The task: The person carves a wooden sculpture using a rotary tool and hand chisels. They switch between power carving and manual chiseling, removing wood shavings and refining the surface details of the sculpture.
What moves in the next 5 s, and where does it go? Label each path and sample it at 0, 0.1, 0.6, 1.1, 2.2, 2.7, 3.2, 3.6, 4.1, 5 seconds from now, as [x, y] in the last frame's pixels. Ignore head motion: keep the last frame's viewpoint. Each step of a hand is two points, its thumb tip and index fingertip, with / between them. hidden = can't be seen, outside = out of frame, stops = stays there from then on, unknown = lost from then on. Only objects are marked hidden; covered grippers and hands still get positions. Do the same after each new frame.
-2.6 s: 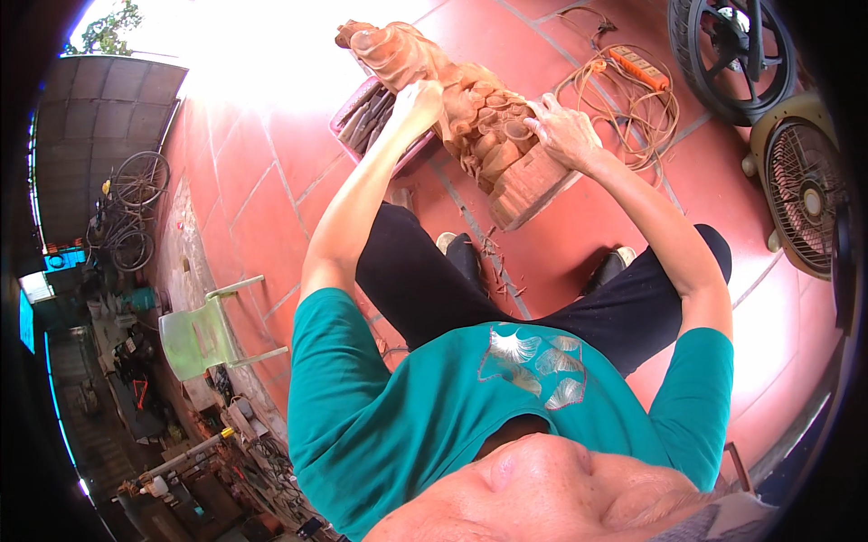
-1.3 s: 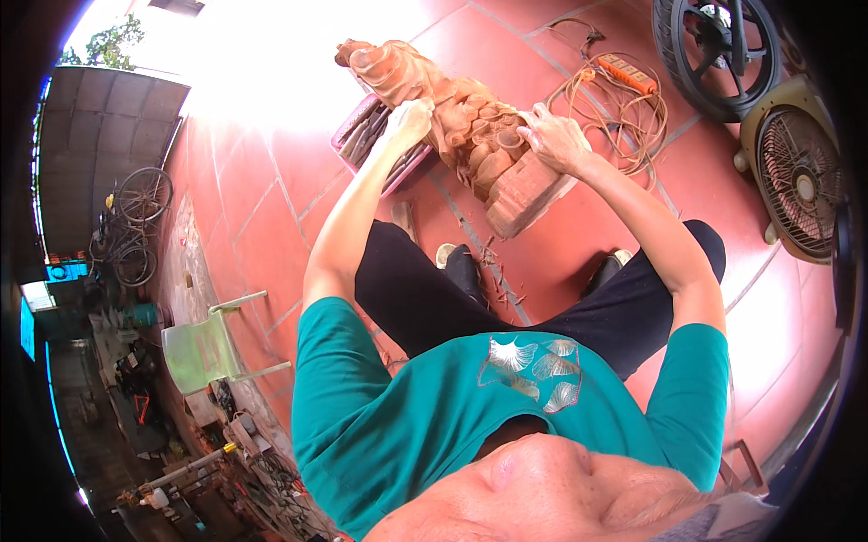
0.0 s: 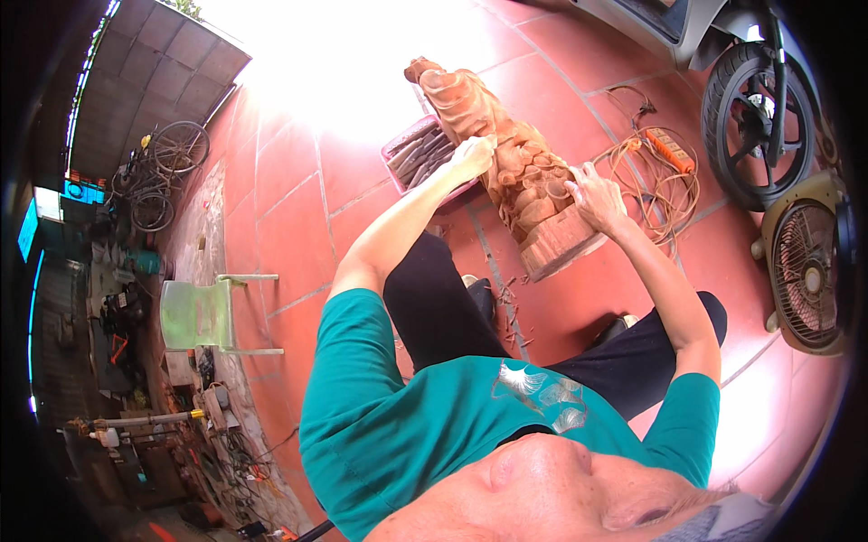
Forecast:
left hand: [491, 149]/[490, 151] [488, 149]/[488, 149] [491, 146]/[489, 145] [491, 143]/[491, 144] [490, 147]/[485, 149] [486, 150]/[485, 145] [500, 149]/[495, 148] [487, 149]/[481, 147] [477, 161]/[486, 146] [480, 149]/[487, 141]

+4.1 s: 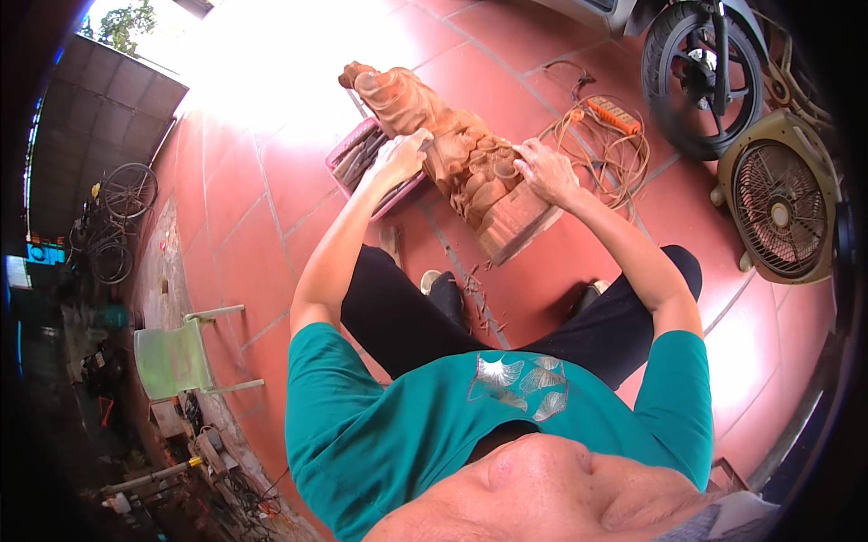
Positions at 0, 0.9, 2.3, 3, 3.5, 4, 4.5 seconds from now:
thin carving chisel with dark handle: [425, 144] [425, 139] [434, 125] [429, 129] [430, 138] [432, 142] [430, 135]
left hand: [419, 155]/[426, 138] [421, 142]/[427, 133] [425, 129]/[429, 131] [416, 134]/[426, 131] [432, 141]/[432, 134] [430, 144]/[430, 142] [425, 137]/[427, 132]

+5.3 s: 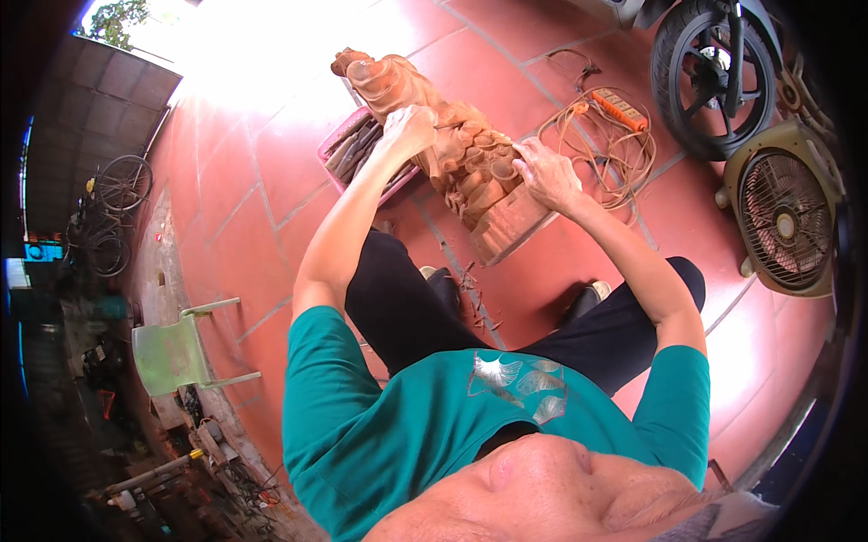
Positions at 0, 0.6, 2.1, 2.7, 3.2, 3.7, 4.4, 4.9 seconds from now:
thin carving chisel with dark handle: [433, 127] [426, 138] [430, 123] [430, 138] [397, 128] [397, 120] [413, 130] [419, 140]
left hand: [431, 130]/[430, 127] [428, 142]/[426, 135] [428, 125]/[427, 125] [433, 141]/[428, 134] [395, 137]/[400, 121] [394, 126]/[392, 116] [409, 131]/[416, 129] [415, 144]/[422, 140]

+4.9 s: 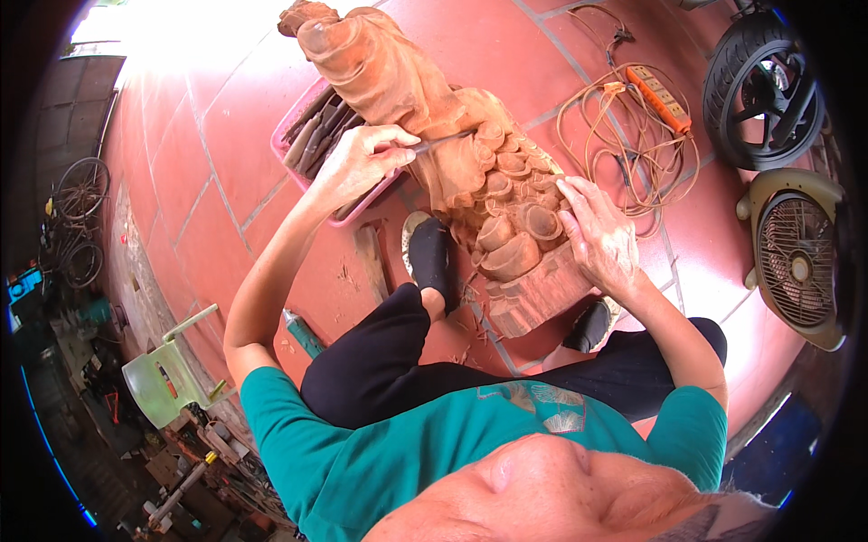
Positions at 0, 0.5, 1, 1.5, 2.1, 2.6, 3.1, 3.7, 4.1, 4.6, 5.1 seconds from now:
thin carving chisel with dark handle: [414, 148] [416, 142] [402, 159] [434, 189] [452, 195] [444, 200] [464, 192] [446, 197] [450, 206] [451, 207] [460, 206]
left hand: [409, 156]/[417, 146] [413, 153]/[413, 137] [396, 175]/[401, 151] [417, 202]/[424, 186] [439, 217]/[446, 197] [436, 210]/[439, 196] [441, 220]/[444, 210] [436, 207]/[438, 193] [436, 232]/[445, 202] [434, 237]/[442, 199] [435, 252]/[455, 195]

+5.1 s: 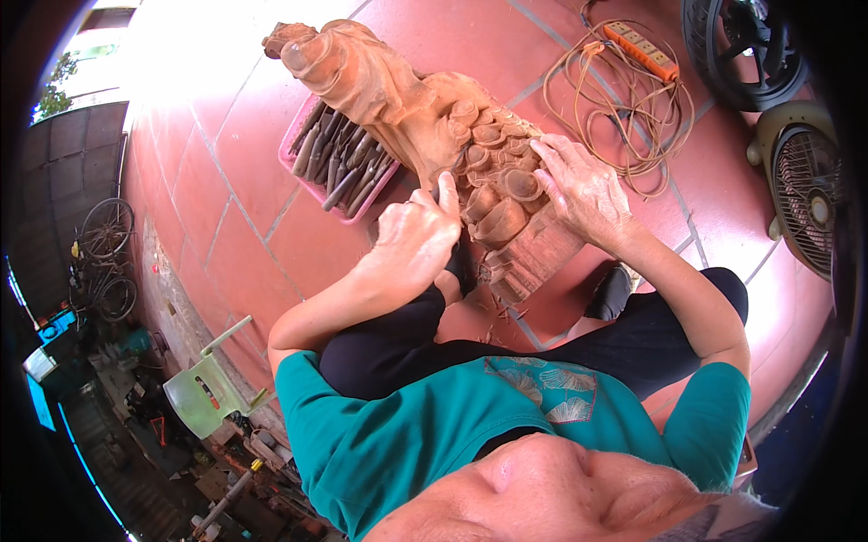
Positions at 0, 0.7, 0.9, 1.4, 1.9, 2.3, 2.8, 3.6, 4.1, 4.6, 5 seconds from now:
thin carving chisel with dark handle: [446, 183] [444, 196] [432, 188] [478, 200] [534, 164] [542, 121] [523, 111] [533, 120] [525, 108] [519, 103] [524, 121]
left hand: [429, 229]/[439, 173] [443, 214]/[441, 177] [422, 208]/[426, 183] [496, 253]/[492, 224] [519, 225]/[525, 184] [455, 169]/[441, 138] stops
right hand: [541, 176]/[540, 143] [547, 173]/[541, 143] [542, 174]/[540, 142] [518, 189]/[516, 183] [532, 166]/[516, 156] [544, 127]/[536, 115] [539, 114]/[519, 107] [546, 126]/[514, 114] [551, 107]/[520, 102] [533, 107]/[507, 102] [537, 128]/[516, 116]

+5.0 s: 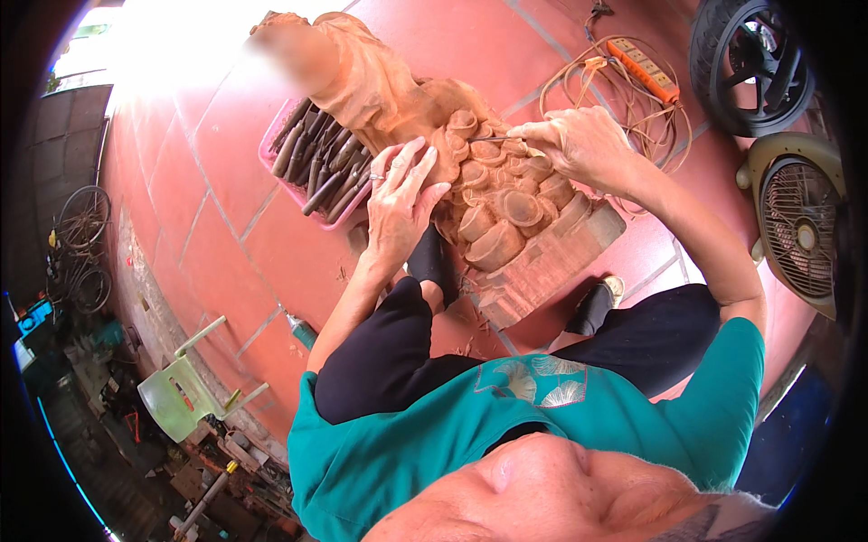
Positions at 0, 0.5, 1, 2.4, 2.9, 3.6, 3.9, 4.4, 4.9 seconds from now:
thin carving chisel with dark handle: [525, 138] [539, 125] [528, 108] [543, 122] [541, 122] [539, 134] [540, 122] stops
right hand: [538, 147]/[517, 132] [551, 130]/[533, 122] [542, 106]/[532, 107] [563, 127]/[535, 119] [561, 127]/[546, 120] [553, 146]/[547, 137] [557, 123]/[560, 123] [551, 139]/[553, 136] [552, 135]/[545, 126]

